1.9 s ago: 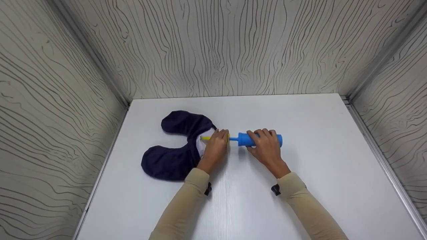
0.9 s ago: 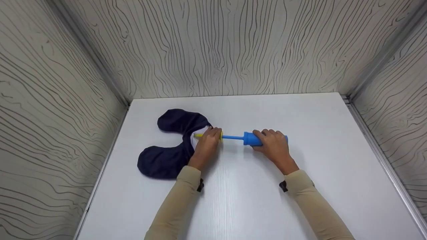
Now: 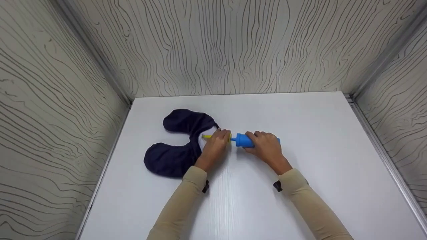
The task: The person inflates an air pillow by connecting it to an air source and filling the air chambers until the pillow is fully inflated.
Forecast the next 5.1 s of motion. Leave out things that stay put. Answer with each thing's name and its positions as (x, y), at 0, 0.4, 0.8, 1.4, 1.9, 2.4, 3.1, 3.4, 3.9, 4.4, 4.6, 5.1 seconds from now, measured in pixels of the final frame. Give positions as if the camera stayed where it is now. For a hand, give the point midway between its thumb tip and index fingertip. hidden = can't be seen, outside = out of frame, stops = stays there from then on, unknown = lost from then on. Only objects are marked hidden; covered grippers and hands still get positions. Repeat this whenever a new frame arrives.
blue and yellow hand pump: (242, 140) (251, 140) (248, 141) (242, 140) (252, 139) (245, 141) (246, 140) (249, 141) (237, 140) (245, 141) (250, 141) (242, 140)
right hand: (251, 146) (259, 147) (256, 147) (251, 146) (261, 146) (253, 148) (254, 146) (257, 147) (246, 146) (253, 147) (258, 148) (249, 147)

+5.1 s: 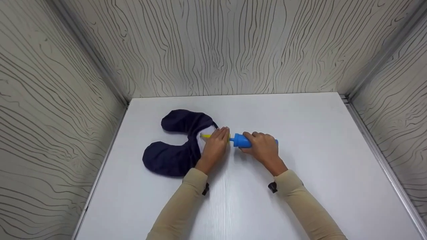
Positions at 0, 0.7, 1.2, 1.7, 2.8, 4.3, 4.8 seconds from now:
right hand: (246, 147) (253, 145) (255, 145) (243, 146) (253, 147) (253, 147) (246, 147)

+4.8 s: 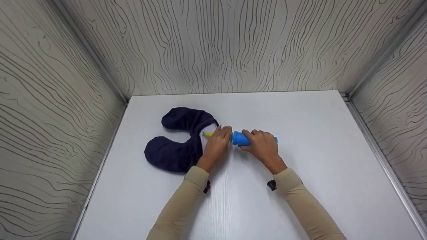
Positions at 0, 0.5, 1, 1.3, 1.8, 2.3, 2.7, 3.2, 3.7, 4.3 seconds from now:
blue and yellow hand pump: (238, 139) (252, 138) (245, 139) (239, 139) (251, 138) (245, 138) (235, 137) (250, 138) (242, 138) (240, 137)
right hand: (246, 145) (260, 145) (252, 145) (247, 145) (259, 145) (252, 144) (244, 143) (258, 145) (249, 145) (249, 143)

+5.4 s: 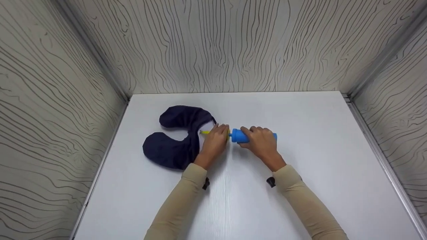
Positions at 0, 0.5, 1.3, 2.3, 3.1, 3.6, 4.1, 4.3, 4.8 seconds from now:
blue and yellow hand pump: (238, 136) (242, 135) (241, 137) (252, 137) (234, 138) (247, 137) (243, 139) (238, 138) (238, 137)
right hand: (245, 141) (251, 141) (248, 143) (259, 144) (241, 144) (254, 144) (250, 145) (245, 144) (246, 144)

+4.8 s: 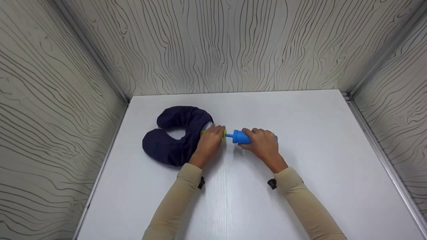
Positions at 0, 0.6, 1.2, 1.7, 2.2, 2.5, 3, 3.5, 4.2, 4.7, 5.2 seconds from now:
blue and yellow hand pump: (238, 137) (242, 137) (237, 135) (250, 137) (237, 136) (234, 136) (250, 137) (243, 137) (241, 135) (252, 135) (243, 136)
right hand: (246, 143) (250, 144) (245, 142) (257, 143) (245, 143) (243, 142) (257, 144) (250, 143) (249, 142) (259, 142) (250, 141)

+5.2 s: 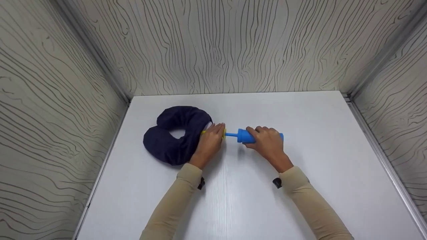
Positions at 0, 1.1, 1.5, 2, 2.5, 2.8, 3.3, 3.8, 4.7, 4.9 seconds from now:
navy inflatable neck pillow: (190, 136) (190, 136) (187, 135) (191, 136) (195, 138) (195, 138) (190, 135) (188, 136) (199, 138) (199, 137)
blue and yellow hand pump: (243, 136) (249, 135) (257, 135) (249, 136) (239, 138) (239, 136) (253, 134) (256, 135) (241, 136) (242, 135)
left hand: (227, 135) (225, 134) (222, 133) (227, 134) (234, 137) (232, 137) (225, 133) (224, 133) (237, 136) (236, 135)
right hand: (250, 141) (256, 141) (265, 141) (257, 142) (247, 143) (248, 142) (261, 140) (264, 141) (249, 141) (251, 140)

